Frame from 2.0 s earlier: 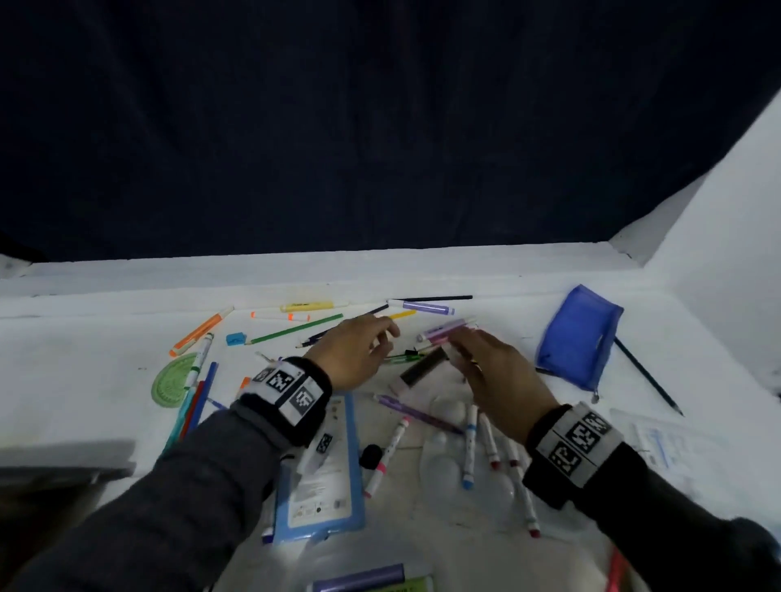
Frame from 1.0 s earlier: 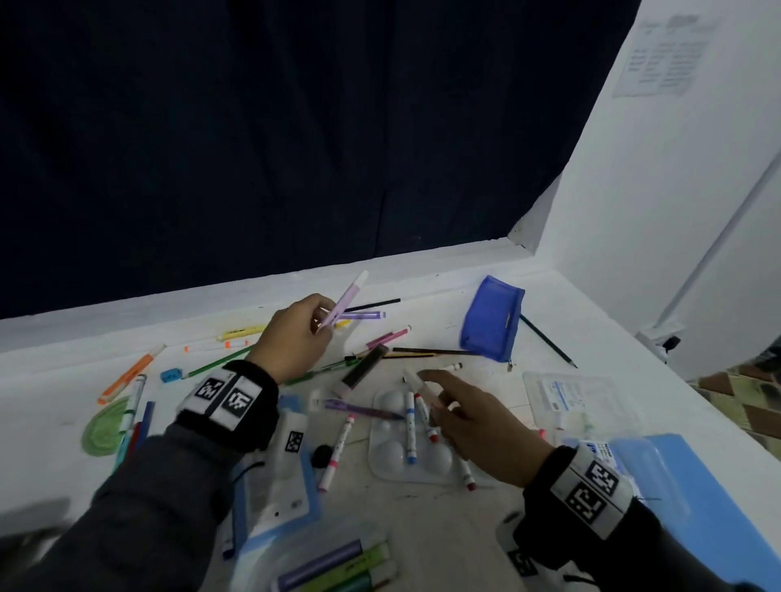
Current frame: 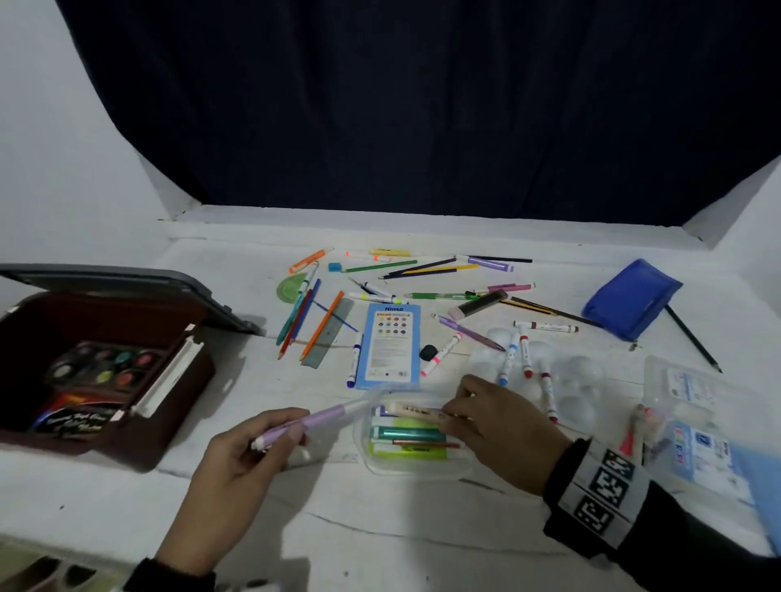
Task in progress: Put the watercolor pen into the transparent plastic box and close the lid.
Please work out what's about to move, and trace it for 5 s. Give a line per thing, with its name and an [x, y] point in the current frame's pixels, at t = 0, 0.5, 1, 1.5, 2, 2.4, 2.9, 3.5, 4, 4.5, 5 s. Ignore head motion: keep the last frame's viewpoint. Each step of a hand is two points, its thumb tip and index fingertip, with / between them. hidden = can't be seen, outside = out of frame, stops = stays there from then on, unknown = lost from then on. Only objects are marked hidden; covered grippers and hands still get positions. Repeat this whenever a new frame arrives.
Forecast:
lilac highlighter pen: [315, 420] [333, 409] [338, 400] [347, 397] [377, 372] [396, 387] [424, 406] [414, 402] stops
beige highlighter pen: [417, 411] [459, 399] [421, 428] [420, 442] [408, 445] [418, 444] stops
orange highlighter pen: [310, 260] [310, 260] [310, 260] [310, 260] [310, 260] [310, 260] [310, 260] [310, 260] [310, 260] [323, 252] [333, 243]
left hand: [300, 435]/[314, 425] [328, 418]/[334, 404] [326, 401]/[340, 390] [340, 405]/[346, 388] [367, 371]/[360, 356] [393, 392]/[387, 380] [415, 405]/[415, 391] [416, 402]/[412, 387] [324, 251]/[320, 242] [322, 262]/[317, 261] [324, 247]/[332, 247]
right hand: [438, 416]/[435, 419] [437, 419]/[448, 371] [428, 423]/[429, 420] [429, 438]/[419, 432] [426, 444]/[421, 428] [432, 441]/[427, 423] [453, 415]/[444, 393] [443, 384]/[445, 373] [416, 276]/[414, 274] [401, 254]/[393, 248] [415, 249]/[410, 246]

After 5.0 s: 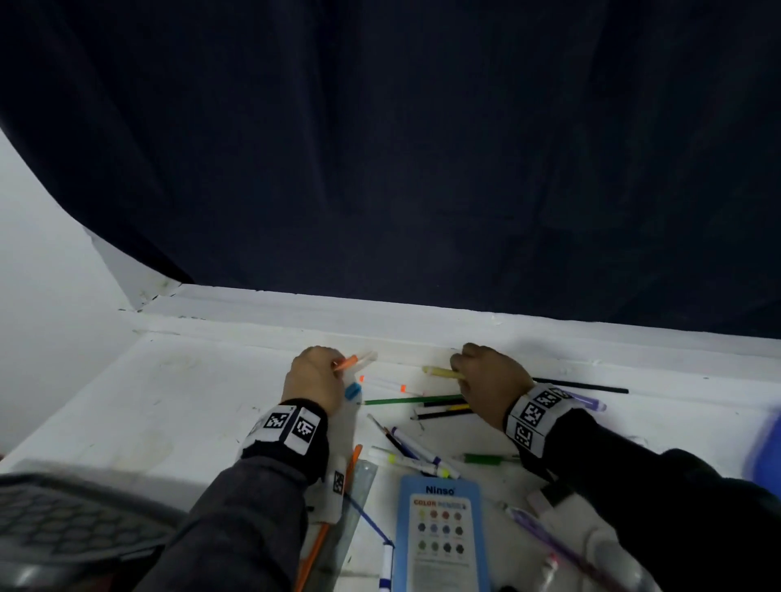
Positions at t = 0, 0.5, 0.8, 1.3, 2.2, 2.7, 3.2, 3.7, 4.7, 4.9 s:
orange highlighter pen: [345, 364] [446, 509] outside outside outside outside stops
yellow highlighter pen: [449, 373] [594, 563] outside outside outside outside stops
purple highlighter pen: [583, 400] [583, 400] [583, 400] [583, 400] [583, 400] [583, 400] [583, 400] [590, 401] [568, 546] outside
magenta highlighter pen: [610, 447] [610, 447] [610, 447] [610, 447] [610, 447] [610, 447] [610, 447] [600, 445] [702, 552] outside
left hand: [333, 370]/[344, 368] [442, 519]/[466, 482] outside outside outside outside [573, 449]/[581, 422] [577, 405]/[593, 398] [539, 525]/[532, 498] outside
right hand: [465, 379]/[456, 371] [561, 566]/[582, 522] outside outside outside outside [673, 496]/[647, 486] [643, 450]/[614, 431] outside outside

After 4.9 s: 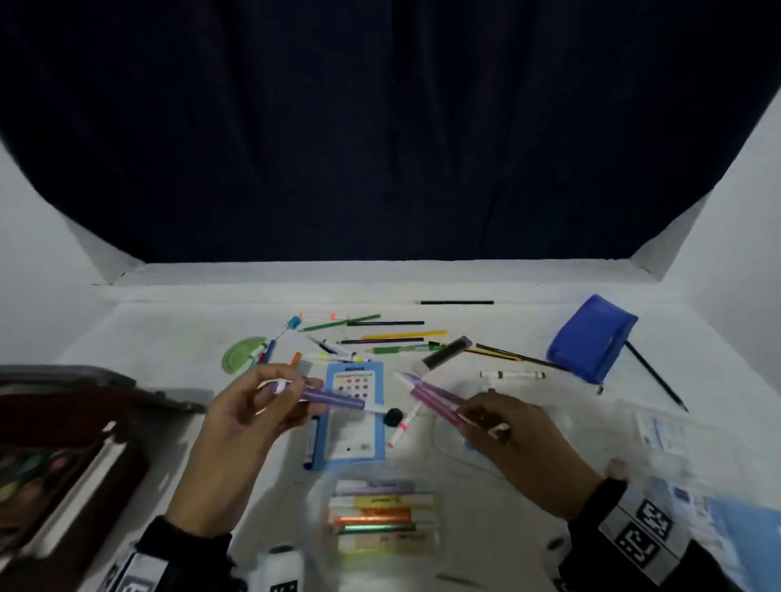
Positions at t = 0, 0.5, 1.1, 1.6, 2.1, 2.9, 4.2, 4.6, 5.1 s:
purple highlighter pen: [330, 399] [305, 552] [341, 564] [371, 564] [376, 560] [390, 564] [390, 564] [390, 564] hidden
magenta highlighter pen: [442, 405] [401, 539] [377, 552] [378, 564] [380, 576] outside outside outside hidden
small transparent plastic tub: [382, 519] [382, 519] [382, 519] [382, 519] [382, 519] [382, 519] [392, 509] [420, 535] [396, 541]
white plastic lid: hidden hidden hidden hidden hidden hidden hidden [325, 474] [394, 541]
left hand: [305, 380]/[304, 382] [282, 565]/[296, 540] [321, 569]/[336, 546] [356, 566]/[367, 541] [361, 533]/[366, 527] [362, 547]/[362, 517] [324, 532]/[337, 494] [265, 483]/[279, 444] [330, 554]/[336, 499]
right hand: [463, 423]/[458, 420] [428, 517]/[414, 510] [392, 532]/[384, 505] [398, 532]/[388, 511] [395, 534]/[389, 507] [407, 518]/[398, 497] [453, 500]/[449, 491] [485, 511]/[481, 510] [474, 500]/[450, 494]

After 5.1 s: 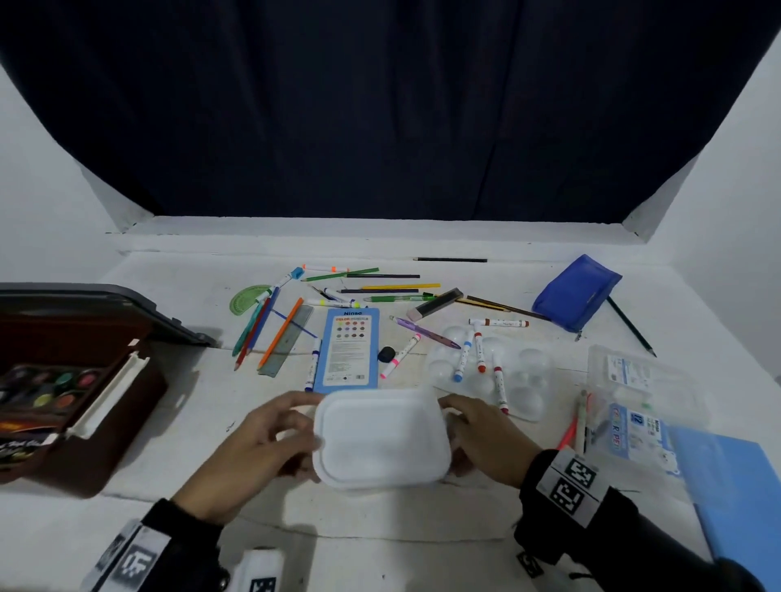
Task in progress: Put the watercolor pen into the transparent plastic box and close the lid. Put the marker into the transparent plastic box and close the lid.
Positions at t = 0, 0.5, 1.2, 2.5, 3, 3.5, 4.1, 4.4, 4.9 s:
small transparent plastic tub: [384, 458] [391, 461] [387, 454] [366, 455] [222, 409] outside [51, 390] [60, 389] [60, 389]
white plastic lid: [381, 437] [391, 448] [386, 441] [365, 439] [224, 393] outside [54, 378] [61, 376] [61, 376]
left hand: [325, 443]/[332, 404] [338, 450]/[344, 400] [340, 449]/[338, 413] [320, 463]/[313, 407] [64, 406]/[75, 379] outside outside outside [184, 375]/[195, 366]
right hand: [452, 415]/[432, 412] [406, 434]/[408, 386] [400, 433]/[408, 400] [373, 495]/[363, 383] [210, 459]/[236, 367] outside/[24, 343] [35, 414]/[57, 359] [13, 387]/[49, 333] [329, 394]/[334, 374]

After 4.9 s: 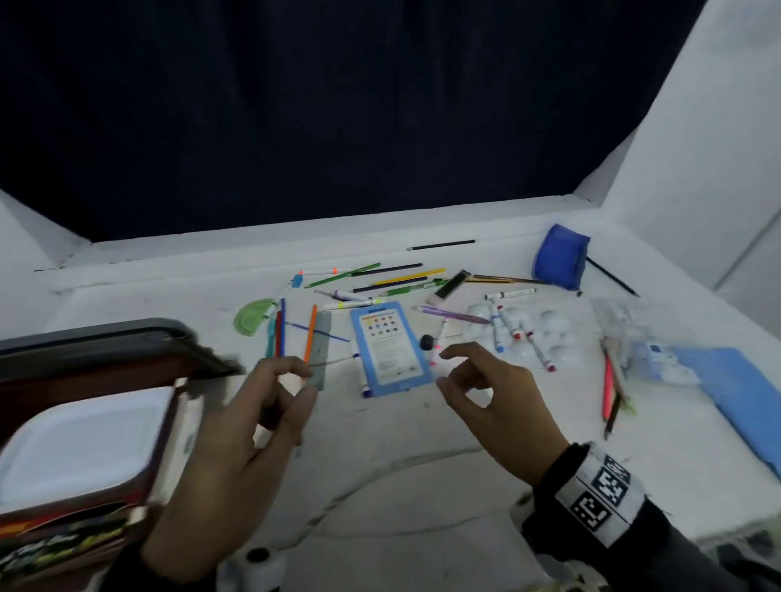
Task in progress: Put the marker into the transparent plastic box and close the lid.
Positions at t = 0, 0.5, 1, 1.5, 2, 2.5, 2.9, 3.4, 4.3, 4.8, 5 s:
clear hinged marker case: [644, 344] [644, 344] [659, 349] [650, 318] [546, 293] [428, 437] [429, 453] [418, 459] stops
white marker with dark blue ends: [361, 370] [361, 370] [361, 370] [361, 370] [361, 370] [361, 370] [361, 370] [356, 371] [359, 339] [369, 473] [371, 476]
white marker with pink ends: [437, 343] [437, 343] [437, 343] [437, 343] [437, 343] [437, 343] [437, 343] [433, 349] [447, 333] [395, 461] [382, 470]
left hand: [309, 396]/[310, 384] [586, 357]/[585, 349] [676, 403]/[666, 348] [677, 361]/[670, 303] [535, 291]/[536, 262] [407, 429]/[390, 387] [380, 448]/[366, 417] [366, 367]/[354, 343] [354, 330]/[348, 295] [374, 458]/[364, 424] [377, 463]/[366, 422]
right hand: [436, 384]/[436, 363] [637, 344]/[634, 325] [672, 336]/[676, 319] [686, 280]/[682, 281] [627, 264]/[608, 229] [520, 416]/[483, 386] [501, 407]/[470, 386] [448, 339]/[429, 333] [447, 332]/[434, 291] [389, 458]/[390, 413] [378, 463]/[373, 425]

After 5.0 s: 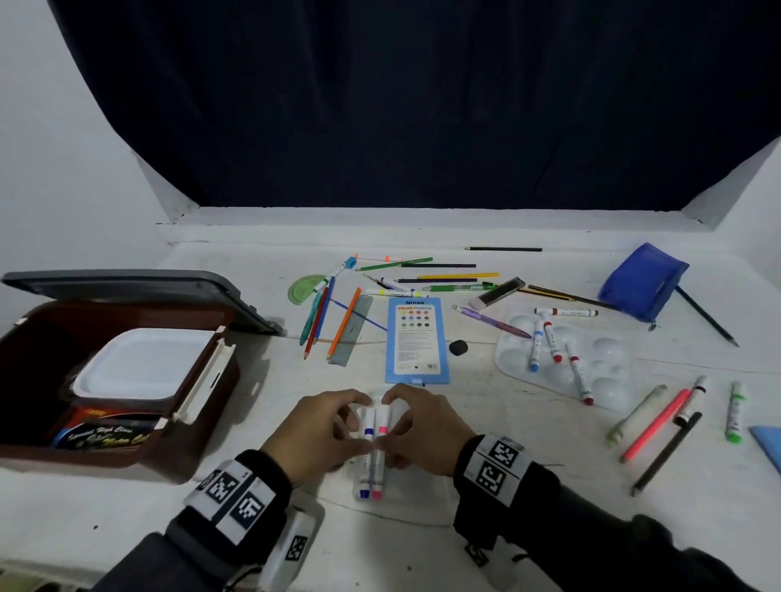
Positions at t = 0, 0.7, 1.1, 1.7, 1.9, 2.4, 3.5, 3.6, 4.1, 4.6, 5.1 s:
white marker with light blue ends: [537, 345] [537, 345] [537, 345] [537, 345] [537, 345] [541, 334] [415, 421] [400, 432] [390, 452] [391, 456] [392, 458]
white marker with dark red ends: [580, 373] [580, 373] [580, 373] [580, 373] [580, 373] [584, 373] [473, 417] [449, 425] [407, 441] [403, 453] [403, 458]
left hand: [375, 444]/[375, 403] [376, 472]/[378, 401] [375, 468]/[379, 401] [544, 387]/[529, 344] [572, 356]/[551, 332] [545, 346]/[541, 327] [428, 431]/[423, 369] [411, 444]/[411, 384] [401, 465]/[404, 402] [398, 469]/[403, 406] [398, 466]/[396, 405]
right hand: [375, 443]/[380, 407] [373, 474]/[380, 410] [374, 477]/[383, 424] [568, 385]/[571, 349] [591, 371]/[591, 346] [580, 377]/[570, 337] [472, 417]/[466, 369] [448, 426]/[445, 378] [400, 437]/[402, 400] [396, 458]/[402, 423] [389, 471]/[398, 425]

